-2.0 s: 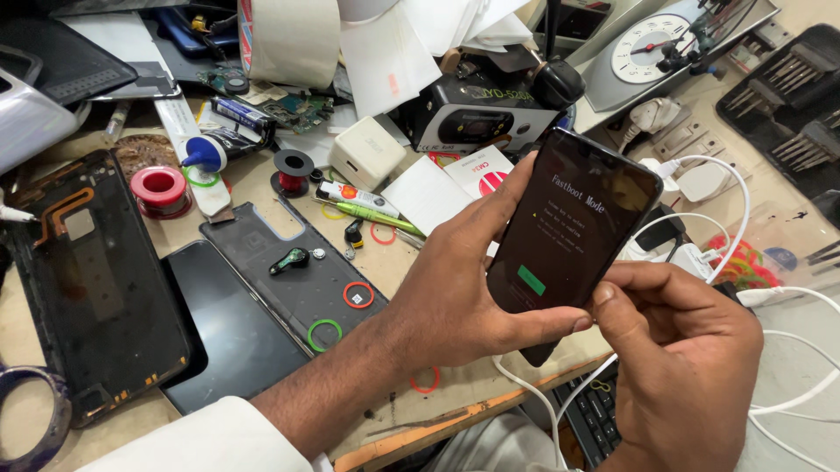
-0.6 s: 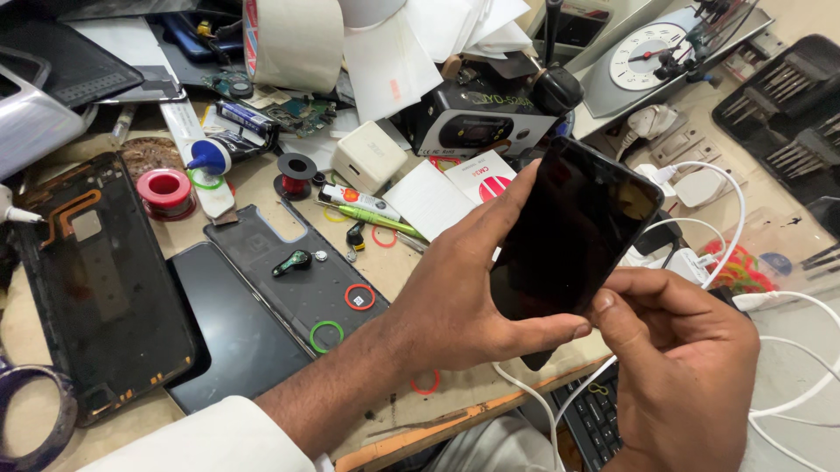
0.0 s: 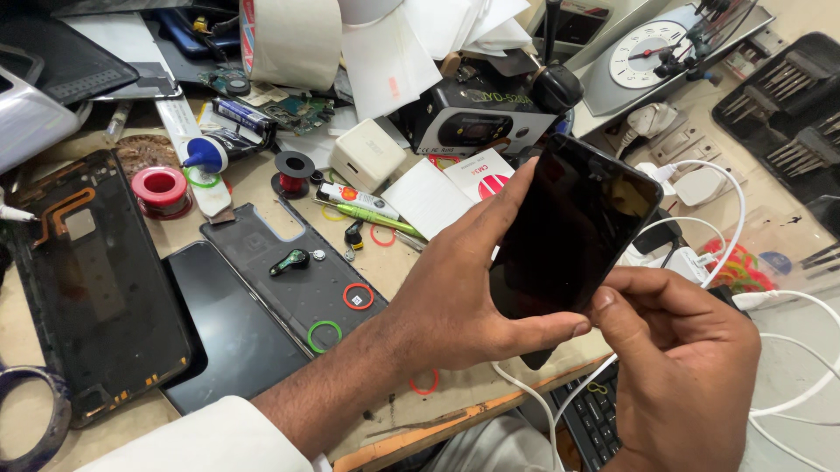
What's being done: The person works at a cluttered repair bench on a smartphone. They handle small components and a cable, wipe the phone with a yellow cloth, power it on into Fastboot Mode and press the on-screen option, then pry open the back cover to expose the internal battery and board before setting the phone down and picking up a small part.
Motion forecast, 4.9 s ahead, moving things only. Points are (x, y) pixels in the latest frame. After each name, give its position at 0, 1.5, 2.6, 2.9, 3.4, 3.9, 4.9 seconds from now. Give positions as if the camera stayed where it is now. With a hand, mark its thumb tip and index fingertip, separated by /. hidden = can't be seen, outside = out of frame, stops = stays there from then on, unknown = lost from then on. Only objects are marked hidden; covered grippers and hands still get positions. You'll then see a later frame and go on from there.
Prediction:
black smartphone: (567, 245) (559, 247) (560, 267) (566, 268) (574, 270) stops
left hand: (578, 333)/(532, 150) (577, 328)/(533, 153) (575, 344)/(547, 175) (574, 347)/(548, 174) (581, 356)/(546, 177) (584, 359)/(556, 179) (585, 357)/(558, 171)
right hand: (601, 297)/(603, 280) (600, 295)/(600, 279) (602, 302)/(606, 281) (624, 298)/(614, 289) (625, 298)/(625, 291) stops

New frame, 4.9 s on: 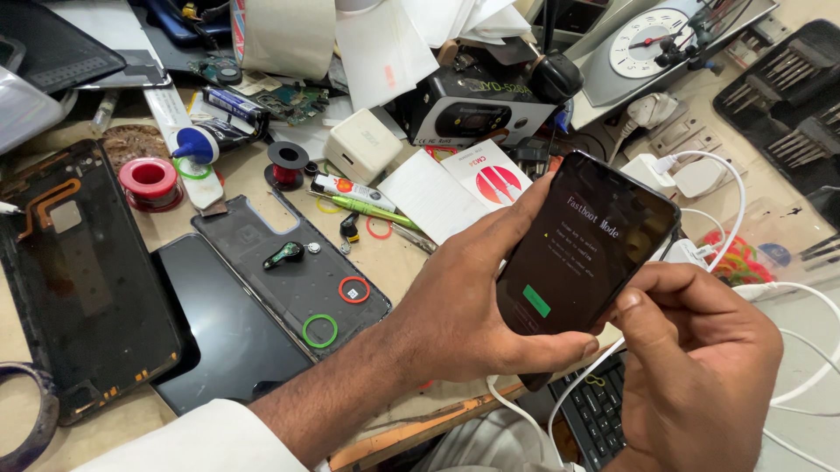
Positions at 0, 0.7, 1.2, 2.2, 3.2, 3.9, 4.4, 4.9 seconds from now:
black smartphone: (575, 265) (573, 264) (570, 261) (586, 270) (585, 270) (583, 270) (490, 269) (490, 256)
white charging cable: (525, 417) (525, 417) (525, 417) (525, 417) (525, 417) (525, 417) (496, 413) (500, 402)
left hand: (583, 349)/(557, 161) (582, 348)/(552, 164) (579, 346)/(552, 166) (587, 360)/(565, 171) (584, 361)/(565, 172) (585, 360)/(563, 170) (484, 228)/(477, 188) (471, 238)/(485, 198)
right hand: (627, 295)/(624, 287) (625, 294)/(622, 284) (633, 285)/(625, 279) (657, 292)/(651, 289) (654, 290)/(645, 287) (650, 286)/(646, 287) (548, 261)/(526, 225) (502, 298)/(524, 211)

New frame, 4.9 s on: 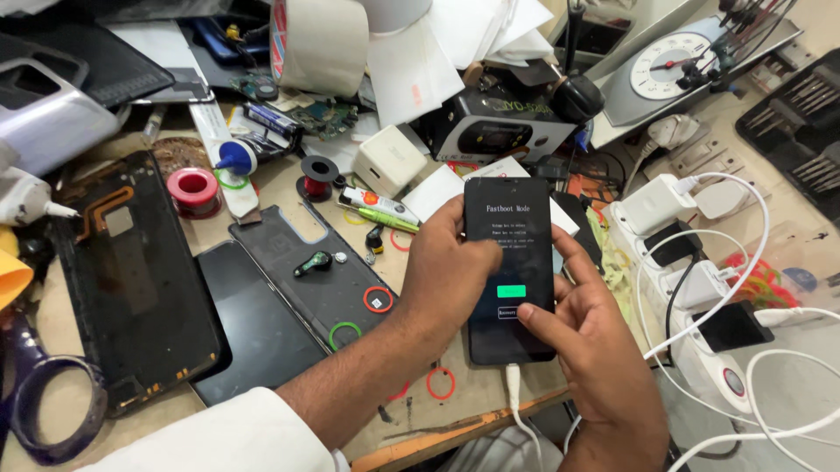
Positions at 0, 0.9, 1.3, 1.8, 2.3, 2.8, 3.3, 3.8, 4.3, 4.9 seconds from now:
black smartphone: (509, 271) (556, 212) (680, 236) (650, 222) (614, 218) (602, 220) (588, 221) (581, 221) (583, 222) (631, 250)
white charging cable: (517, 417) (524, 361) (595, 382) (570, 365) (557, 364) (558, 360) (554, 355) (551, 355) (550, 353) (582, 410)
left hand: (491, 253)/(506, 214) (493, 207)/(498, 176) (491, 217)/(503, 208) (560, 343)/(592, 273) (553, 303)/(564, 211) (556, 284)/(556, 185) (560, 285)/(565, 187) (559, 286)/(566, 187) (557, 298)/(580, 222) (533, 342)/(498, 339)
right hand: (520, 313)/(543, 228) (600, 244)/(525, 219) (711, 272)/(626, 225) (719, 276)/(591, 220) (691, 275)/(590, 231) (693, 279)/(584, 236) (682, 278)/(581, 239) (678, 278)/(579, 238) (678, 277)/(582, 236) (627, 259)/(633, 235)

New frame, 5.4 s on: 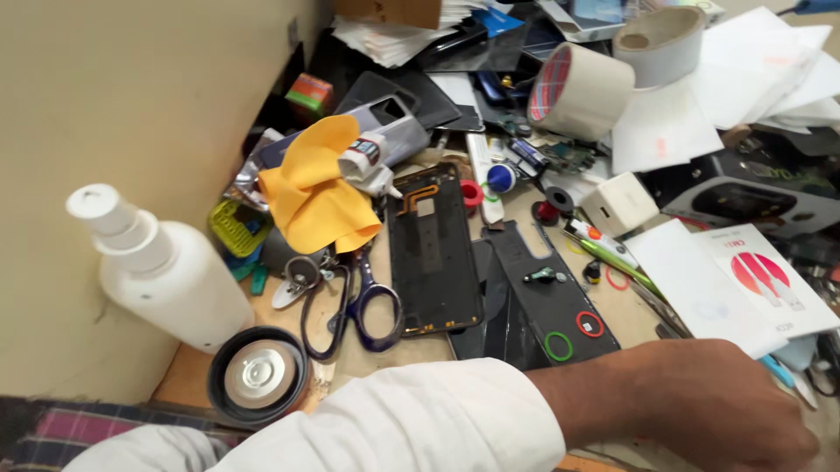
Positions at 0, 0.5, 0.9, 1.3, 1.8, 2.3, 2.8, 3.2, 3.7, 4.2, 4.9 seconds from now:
black smartphone: (781, 378) (624, 375) (511, 374) stops
black earbud with yellow part: (592, 273) (592, 273) (592, 273) (592, 273) (592, 273) (592, 273) (592, 273) (601, 270) (611, 266) (640, 272) (634, 280)
left hand: (779, 462)/(770, 452) outside (582, 218)/(570, 215) (589, 256)/(575, 246) (554, 279)/(553, 260) (534, 286)/(547, 259) (568, 274)/(567, 243) (580, 274)/(586, 252) (603, 284)/(628, 235) (625, 279)/(667, 227) (613, 222)/(639, 176)

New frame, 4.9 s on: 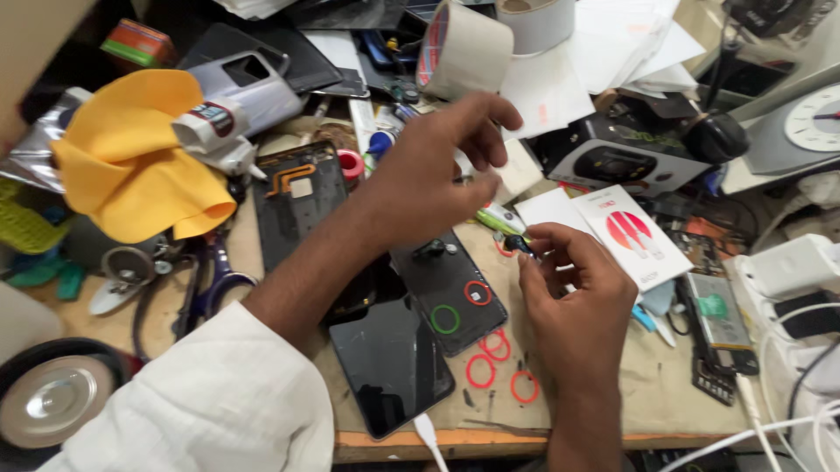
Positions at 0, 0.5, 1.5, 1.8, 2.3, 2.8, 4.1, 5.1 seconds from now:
black earbud with yellow part: (518, 245) (505, 256) stops
glossy dark green earbud: (428, 250) (435, 246) (513, 243) (516, 244) (512, 244) (512, 244) hidden (426, 230)
left hand: (493, 188)/(513, 139) (423, 262)/(432, 231) (495, 251)/(545, 201) (495, 248)/(551, 201) (490, 243)/(547, 203) (492, 247)/(546, 204) (435, 240)/(468, 216) (390, 183)/(378, 175)
right hand: (521, 260)/(532, 234) (520, 265)/(526, 233) (509, 259)/(525, 234) (513, 260)/(528, 234) (510, 263)/(525, 236) (512, 262)/(526, 235) (506, 275)/(511, 243) (359, 398)/(429, 277)

